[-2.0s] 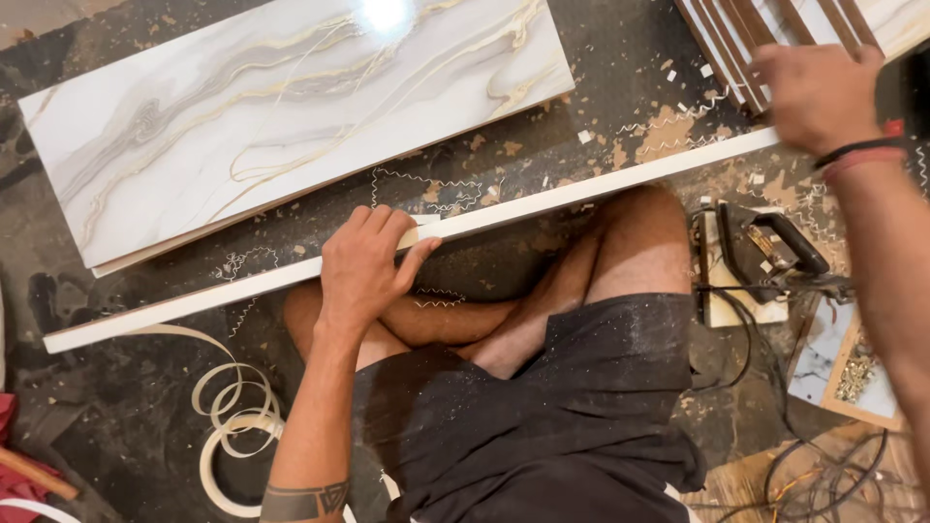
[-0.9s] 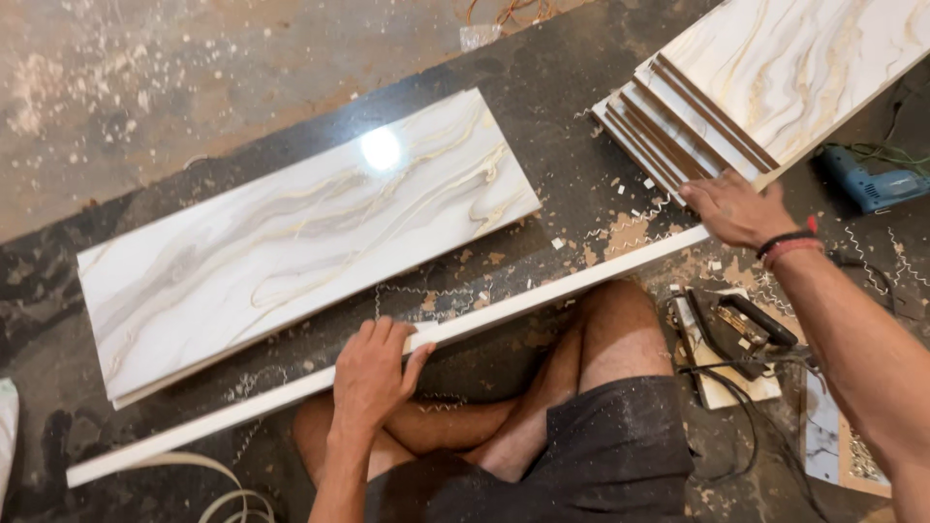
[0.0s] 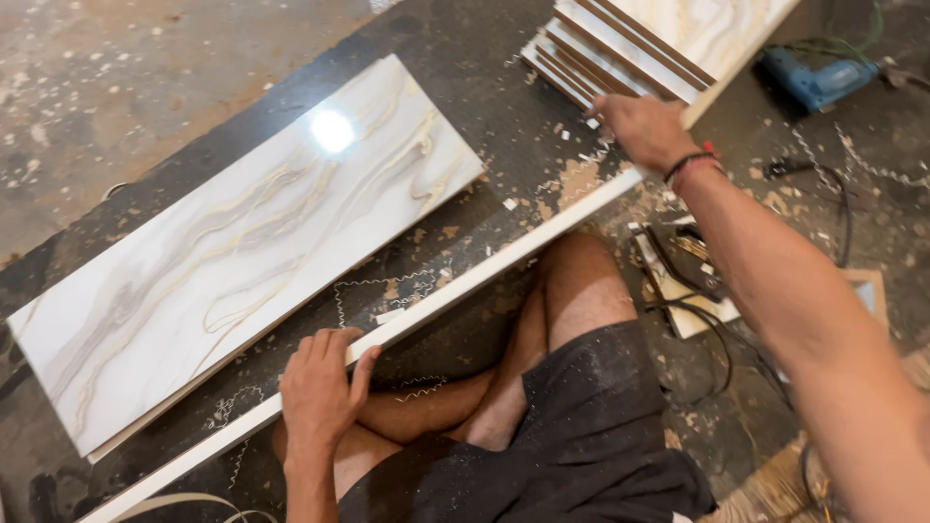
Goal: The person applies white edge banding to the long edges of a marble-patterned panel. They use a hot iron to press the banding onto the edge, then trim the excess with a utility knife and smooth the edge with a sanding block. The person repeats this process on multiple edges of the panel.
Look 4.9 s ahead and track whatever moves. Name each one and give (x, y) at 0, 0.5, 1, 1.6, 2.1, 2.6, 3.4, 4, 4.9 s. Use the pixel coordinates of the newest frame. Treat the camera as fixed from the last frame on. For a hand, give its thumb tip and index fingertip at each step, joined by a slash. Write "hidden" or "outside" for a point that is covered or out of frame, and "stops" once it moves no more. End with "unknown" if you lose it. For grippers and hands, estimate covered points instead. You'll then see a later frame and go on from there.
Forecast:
long marble-patterned panel with white edge: (381, 338) (388, 336) (403, 325) (396, 328) (371, 336) (386, 328) (374, 332) (544, 227) (608, 191)
left hand: (376, 347)/(355, 333) (374, 347)/(354, 334) (387, 341)/(367, 331) (389, 339)/(369, 331) (382, 337)/(361, 327) (378, 340)/(353, 334) (349, 363)/(322, 345) (403, 316)/(386, 295) (499, 251)/(483, 238)
right hand: (608, 88)/(589, 121) (671, 139)/(660, 156) (677, 150)/(688, 151) (707, 117)/(714, 119) (586, 124)/(600, 132) (383, 280)/(379, 270) (415, 313)/(388, 293) (602, 196)/(591, 171) (674, 239)/(689, 233)

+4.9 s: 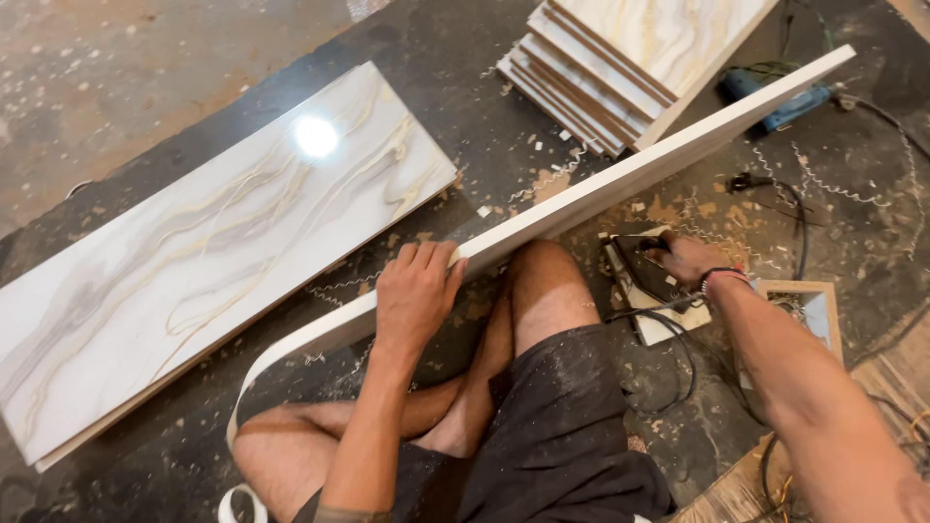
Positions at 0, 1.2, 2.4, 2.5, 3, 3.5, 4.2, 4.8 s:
long marble-patterned panel with white edge: (570, 205) (585, 203) (551, 224) (525, 240) (472, 268) (433, 303) (459, 294) (467, 287)
black electric iron: (651, 264) (539, 217) (622, 180) (571, 200) (367, 314) (258, 382) (214, 409) (211, 411)
coil of white edge banding: (240, 504) (240, 504) (240, 504) (240, 504) outside outside outside outside
left hand: (464, 262)/(449, 249) (469, 265)/(459, 255) (453, 273)/(433, 269) (452, 274)/(433, 269) (365, 315)/(347, 308) (287, 347)/(286, 337) (298, 338)/(303, 342) (301, 335)/(308, 339)
right hand: (641, 250)/(656, 245) (517, 158)/(544, 169) (623, 117)/(626, 139) (575, 143)/(577, 162) (361, 253)/(384, 268) (270, 297)/(297, 308) (245, 304)/(270, 314) (249, 301)/(274, 308)

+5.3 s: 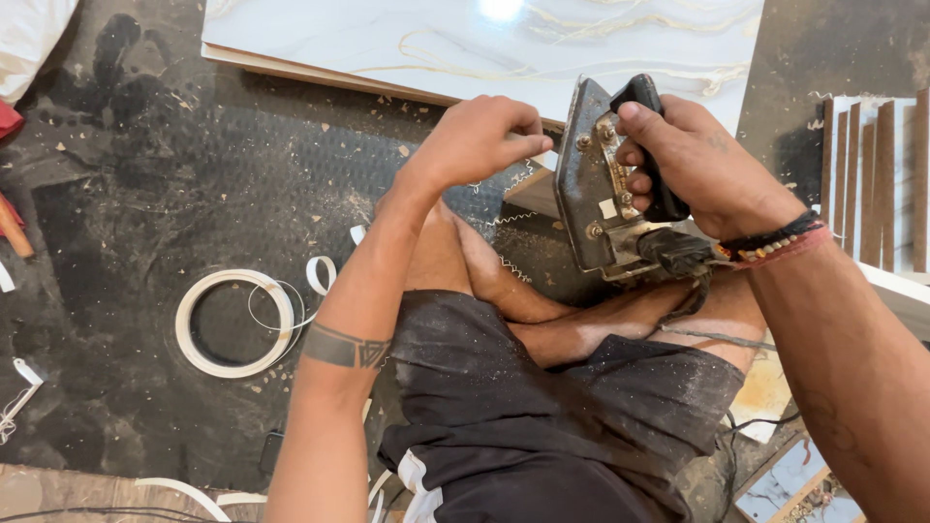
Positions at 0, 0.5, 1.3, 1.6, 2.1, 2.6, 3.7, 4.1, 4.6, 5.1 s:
long marble-patterned panel with white edge: (879, 286) (879, 286) (811, 249) outside outside outside (858, 266) (871, 268) (898, 276) (899, 292)
black electric iron: (613, 177) (617, 177) (827, 250) outside (724, 231) (785, 244) (615, 183) (618, 184) (880, 277) (920, 421)
coil of white edge banding: (276, 305) (267, 309) (275, 279) stops
left hand: (543, 148)/(528, 151) (407, 169)/(407, 122) (547, 189)/(542, 170) (545, 191)/(541, 171) (547, 192)/(541, 169) (542, 188)/(534, 168) (536, 192)/(533, 166) (531, 189)/(532, 162) (525, 190)/(518, 175) (506, 184)/(495, 171)
right hand: (623, 108)/(621, 133) (614, 108)/(613, 136) (874, 205)/(867, 226) outside (722, 165)/(692, 155) (816, 194)/(776, 197) (605, 107)/(607, 141) (604, 109)/(609, 144) (929, 232)/(913, 247) outside

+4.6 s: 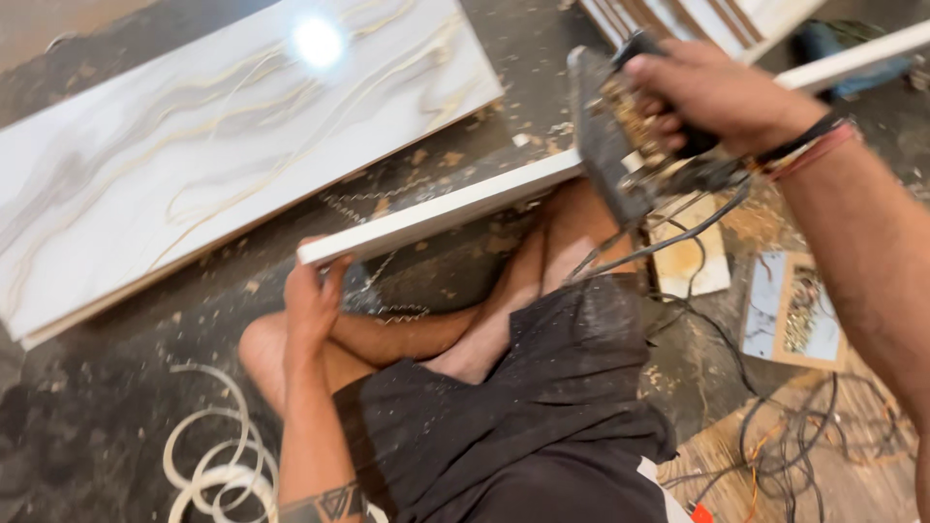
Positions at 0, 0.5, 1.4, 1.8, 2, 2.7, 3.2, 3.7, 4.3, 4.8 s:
long marble-patterned panel with white edge: (578, 164) (579, 161) (570, 165) (616, 150) (611, 154) (586, 159) (579, 163) (606, 152) (639, 142) (661, 131)
black electric iron: (629, 134) (781, 204) (698, 202) (693, 211) stops
left hand: (345, 255)/(333, 246) (333, 258)/(320, 252) (308, 260)/(296, 245) (314, 259)/(307, 246) (337, 268)/(324, 242) (341, 258)/(324, 234) (347, 166)/(332, 174) (594, 124)/(557, 65) (389, 253)/(342, 243) (391, 249)/(351, 247)
right hand: (634, 71)/(638, 88) (817, 165)/(818, 186) (680, 209)/(683, 184) (712, 116)/(717, 120) (649, 84)/(662, 86) (206, 260)/(187, 193) (625, 91)/(627, 95) (641, 98)/(647, 119) (329, 204)/(342, 193) (727, 40)/(726, 70)

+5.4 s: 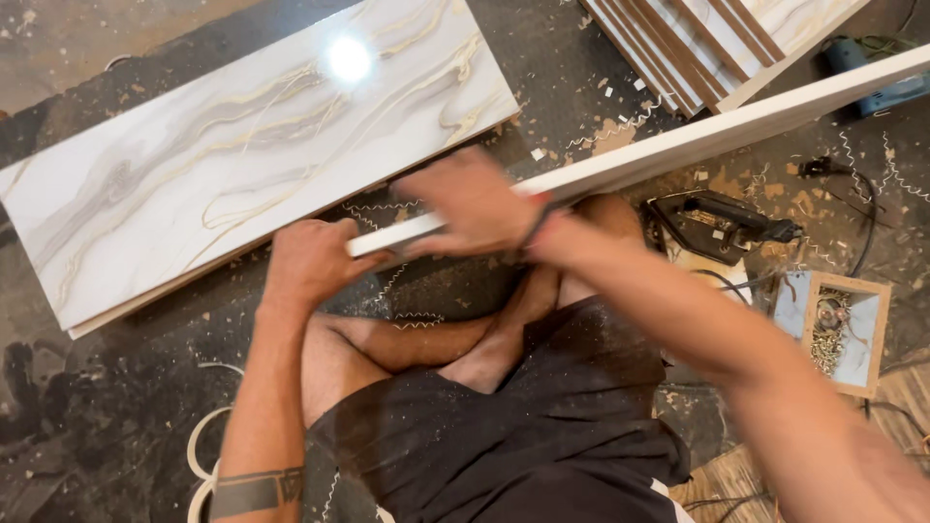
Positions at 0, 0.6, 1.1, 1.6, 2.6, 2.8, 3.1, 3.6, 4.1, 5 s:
long marble-patterned panel with white edge: (654, 151) (497, 216) (464, 229) (517, 217) (487, 223) (475, 233) (451, 233) (434, 237) (427, 239) (451, 241)
flat dark metal trimming blade: hidden hidden hidden hidden hidden hidden hidden (550, 240) (400, 205) (293, 218)
left hand: (387, 257)/(349, 248) (243, 329)/(196, 269) (561, 152)/(526, 109) (291, 244)/(292, 236) (422, 211)/(415, 212) (437, 214)/(424, 216) (404, 224)/(382, 238) (436, 216)/(451, 200) (409, 187)/(420, 146) (378, 234)/(417, 232)
right hand: (411, 250)/(410, 181) (595, 147)/(607, 150) (604, 141)/(616, 155) (724, 192)/(697, 189) (600, 383)/(600, 367) (581, 381)/(580, 362) (651, 372)/(651, 347) (559, 265)/(556, 247) (595, 146)/(584, 125) (746, 111)/(691, 132)

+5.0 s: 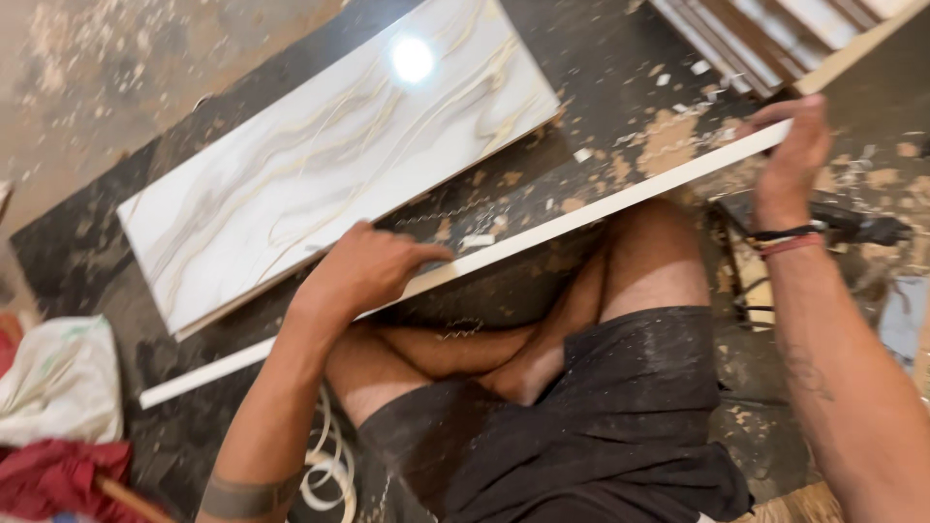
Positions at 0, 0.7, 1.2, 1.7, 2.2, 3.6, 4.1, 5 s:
long marble-patterned panel with white edge: (487, 259) (496, 256) (496, 257) (526, 248) (545, 234) (408, 290) (487, 254) (480, 252)
flat dark metal trimming blade: (331, 250) (315, 272) (328, 266) (510, 178) (675, 98) (461, 310) (620, 211) hidden
left hand: (410, 260)/(449, 254) (439, 266)/(443, 260) (449, 261)/(450, 257) (608, 193)/(603, 190) (801, 119)/(798, 112) (427, 340)/(393, 291) (473, 271)/(451, 259) (365, 310)/(329, 296)
right hand: (825, 98)/(758, 124) (832, 109)/(778, 120) (832, 111)/(776, 118) (824, 111)/(765, 123) (849, 119)/(773, 86) (471, 320)/(456, 293) (627, 205)/(600, 185) (577, 180)/(558, 192)

